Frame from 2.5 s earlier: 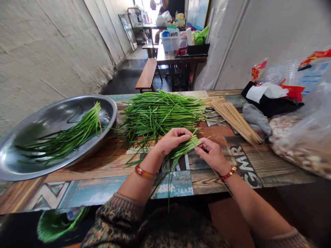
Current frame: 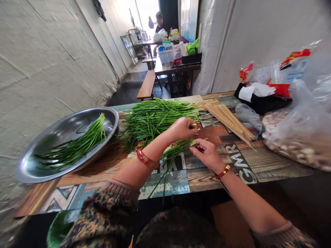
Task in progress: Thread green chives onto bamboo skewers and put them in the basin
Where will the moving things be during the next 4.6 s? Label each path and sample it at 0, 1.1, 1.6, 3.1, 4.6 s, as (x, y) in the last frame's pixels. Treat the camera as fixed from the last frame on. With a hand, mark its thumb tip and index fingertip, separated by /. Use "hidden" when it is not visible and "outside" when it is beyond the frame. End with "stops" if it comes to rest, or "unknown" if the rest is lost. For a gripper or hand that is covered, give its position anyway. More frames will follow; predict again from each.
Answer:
single green chive stalk: hidden (175, 134) (178, 135) (181, 137) (182, 139)
right hand: (191, 148)/(191, 148) (191, 146)/(191, 145) (192, 144)/(191, 142) (192, 143)/(189, 139) (192, 145)/(191, 132)

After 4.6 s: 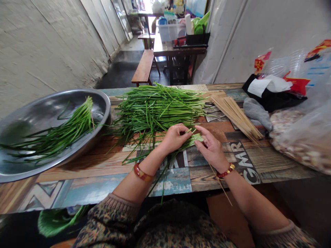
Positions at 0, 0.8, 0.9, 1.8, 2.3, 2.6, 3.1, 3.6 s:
left hand: (192, 133)/(191, 138) (192, 134)/(194, 136) (192, 134)/(194, 136) (192, 135)/(192, 138) (189, 130)/(191, 131) (189, 129)/(192, 126) (188, 131)/(190, 131) (191, 133)/(193, 135)
right hand: (196, 141)/(196, 127) (195, 141)/(197, 134) (196, 141)/(197, 134) (195, 141)/(194, 129) (195, 141)/(195, 134) stops

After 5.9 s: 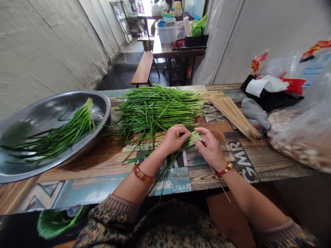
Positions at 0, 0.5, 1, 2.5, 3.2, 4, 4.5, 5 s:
bamboo skewer threaded with green chives: (189, 141) (188, 139) (175, 119) (186, 123) (185, 121) (184, 121) (185, 123) (187, 124)
left hand: (190, 133)/(191, 139) (191, 133)/(193, 131) (182, 115)/(179, 119) (183, 115)/(183, 116) (192, 121)/(190, 122) (188, 114)/(187, 125) (188, 115)/(188, 126) (192, 118)/(190, 126)
right hand: (195, 140)/(195, 130) (194, 138)/(195, 125) (191, 121)/(186, 118) (197, 120)/(193, 124) (196, 121)/(193, 124) (194, 121)/(193, 126) stops

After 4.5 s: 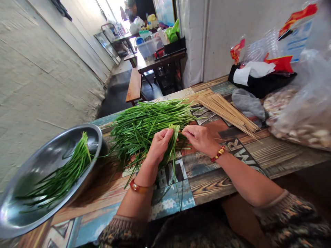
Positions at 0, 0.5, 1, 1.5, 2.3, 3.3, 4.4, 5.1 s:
bamboo skewer threaded with green chives: (174, 137) (176, 138) (176, 133) (177, 127) (178, 135) (183, 160) (186, 171) (175, 159)
single green chive stalk: hidden hidden hidden hidden hidden hidden (181, 149) (171, 142)
left hand: (174, 129)/(178, 139) (178, 132)/(181, 139) (170, 144)/(168, 135) (152, 155)/(152, 143) (180, 145)/(175, 117) (187, 173)/(181, 165) (185, 150)/(186, 148) (172, 140)/(179, 145)
right hand: (183, 133)/(184, 137) (183, 133)/(184, 138) (186, 127)/(186, 132) (193, 121)/(192, 124) (191, 134)/(191, 137) (198, 165)/(193, 160) (196, 155)/(196, 155) (180, 144)/(178, 143)

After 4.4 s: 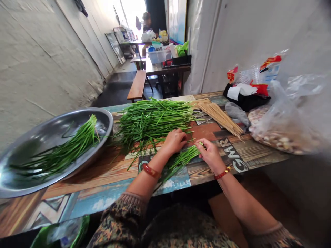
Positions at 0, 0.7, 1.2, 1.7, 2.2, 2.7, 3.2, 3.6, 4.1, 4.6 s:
bamboo skewer threaded with green chives: (185, 156) (177, 146) (181, 145) stops
single green chive stalk: (181, 141) (176, 130) (179, 131) stops
left hand: (185, 141)/(186, 140) (178, 128)/(182, 134) (183, 130)/(184, 129) (182, 130)/(182, 130) (181, 131)/(183, 131) (181, 131)/(183, 131) (181, 132)/(184, 131) (181, 132)/(182, 131) stops
right hand: (195, 143)/(195, 145) (183, 133)/(181, 133) (185, 133)/(180, 131) stops

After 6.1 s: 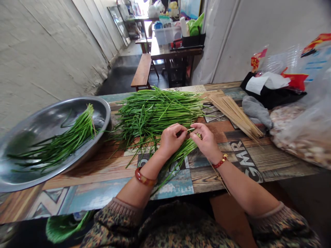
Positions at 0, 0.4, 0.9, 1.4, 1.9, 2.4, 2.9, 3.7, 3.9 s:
single green chive stalk: hidden hidden hidden hidden hidden (184, 136) (183, 130) stops
left hand: (185, 132)/(187, 134) (187, 133)/(189, 136) (190, 134)/(191, 139) (191, 136)/(193, 138) (189, 136)/(189, 139) (184, 137)/(187, 137) (181, 132)/(182, 133) (185, 131)/(184, 133) (184, 129)/(184, 133)
right hand: (191, 134)/(191, 127) (191, 133)/(191, 130) (198, 128)/(192, 129) (197, 129)/(194, 134) (200, 127)/(193, 133) (193, 133)/(192, 135) (192, 134)/(192, 136) (191, 134)/(189, 132) (192, 134)/(189, 133)

